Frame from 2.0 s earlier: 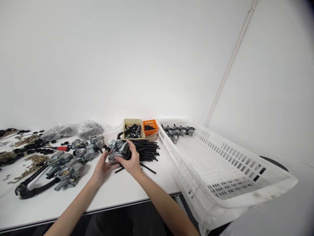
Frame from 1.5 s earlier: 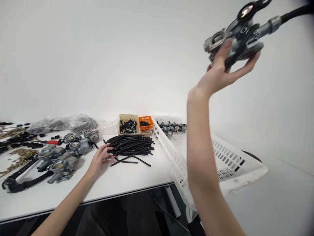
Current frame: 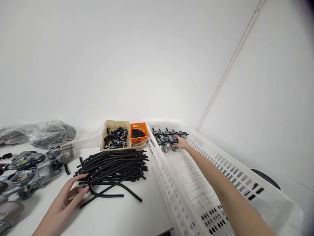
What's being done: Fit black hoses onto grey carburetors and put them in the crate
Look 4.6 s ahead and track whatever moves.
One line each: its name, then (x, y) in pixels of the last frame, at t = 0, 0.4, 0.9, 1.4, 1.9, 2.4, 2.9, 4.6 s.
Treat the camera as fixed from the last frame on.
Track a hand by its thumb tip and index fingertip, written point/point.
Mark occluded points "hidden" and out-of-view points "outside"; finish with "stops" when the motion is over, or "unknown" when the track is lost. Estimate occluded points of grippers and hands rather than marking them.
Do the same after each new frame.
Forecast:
left hand: (87, 186)/(87, 175) (86, 186)/(86, 175) (84, 186)/(84, 175) (77, 186)/(78, 178) (77, 184)/(77, 177) (77, 184)/(77, 176) (77, 184)/(77, 176) (78, 188)/(75, 183)
right hand: (174, 146)/(173, 136) (174, 146)/(174, 135) (159, 141)/(159, 126) outside/(30, 225) (81, 205)/(72, 192) (85, 199)/(80, 185) unknown

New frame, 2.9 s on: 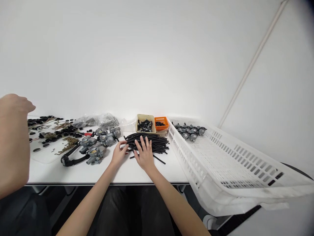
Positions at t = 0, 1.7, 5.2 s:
left hand: (129, 144)/(127, 142) (130, 146)/(127, 145) (99, 151)/(98, 150)

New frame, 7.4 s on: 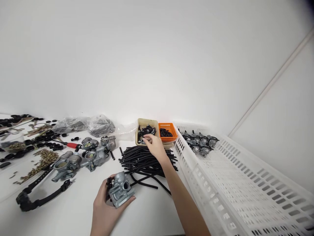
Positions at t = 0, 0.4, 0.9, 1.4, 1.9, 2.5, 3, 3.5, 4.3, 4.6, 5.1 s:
grey carburetor: (120, 189) (124, 191) (128, 194) (132, 197) (133, 198) (133, 200) (133, 200) (133, 202) (135, 202) (134, 203) (132, 201)
metal cap with short black hose: hidden hidden (146, 166) (152, 191) (151, 196) (151, 197) (151, 196) (151, 196) (152, 195) (152, 196) (150, 194)
left hand: (131, 192)/(116, 176) (133, 196)/(120, 177) (137, 200)/(126, 177) (140, 203)/(132, 178) (136, 197)/(133, 178) (136, 198)/(133, 179) (135, 198)/(133, 179) (137, 198)/(133, 180) (136, 200)/(135, 184) (137, 200)/(135, 183) (138, 200)/(132, 182)
right hand: (144, 138)/(142, 136) (140, 134)/(139, 133) (146, 167)/(147, 160) (151, 193)/(150, 185) (148, 196)/(147, 190) (147, 197)/(146, 190) (146, 196)/(146, 189) (146, 195)/(145, 185) (147, 193)/(144, 189) (147, 192)/(144, 188) (145, 200)/(143, 187)

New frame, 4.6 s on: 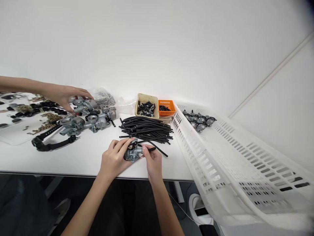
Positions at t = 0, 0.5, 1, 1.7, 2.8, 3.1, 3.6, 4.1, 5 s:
left hand: (135, 152)/(134, 138) (136, 151)/(131, 137) (136, 153)/(133, 139) (135, 150)/(129, 136) (140, 160)/(136, 140) (140, 159)/(134, 140) (138, 154)/(130, 138) (140, 158)/(133, 140) (139, 157)/(131, 140)
right hand: (144, 147)/(142, 145) (142, 150)/(141, 143) (141, 149)/(140, 143) (140, 150)/(138, 148) (140, 150)/(140, 147) (139, 151)/(138, 147) (141, 152)/(142, 146) stops

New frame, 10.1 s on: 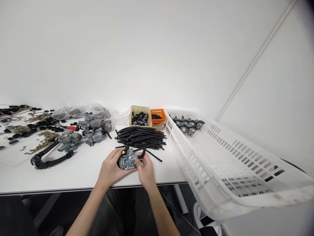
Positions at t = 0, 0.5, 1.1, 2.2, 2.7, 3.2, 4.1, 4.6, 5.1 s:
grey carburetor: (128, 160) (112, 151) (97, 151) (110, 150) (110, 150) (114, 152) (113, 153) (115, 152) (117, 156)
metal cap with short black hose: (141, 155) (116, 135) hidden (106, 134) (106, 135) (107, 135) (106, 136) (108, 135) (111, 137)
long black rubber hose: hidden hidden hidden (161, 143) (149, 158) (154, 161) (151, 172) (150, 172) (136, 157)
left hand: (135, 165)/(127, 150) (119, 149)/(114, 146) (83, 149)/(100, 143) (101, 147)/(110, 146) (106, 146)/(110, 146) (114, 148)/(115, 149) (113, 148)/(117, 149) (116, 149)/(119, 150) (109, 145)/(122, 150)
right hand: (137, 157)/(135, 154) (142, 152)/(138, 151) (154, 138)/(150, 138) (143, 148)/(142, 145) (130, 159)/(131, 158) (128, 159)/(130, 158) (125, 162)/(129, 163) (125, 161)/(129, 162) (133, 157)/(139, 156)

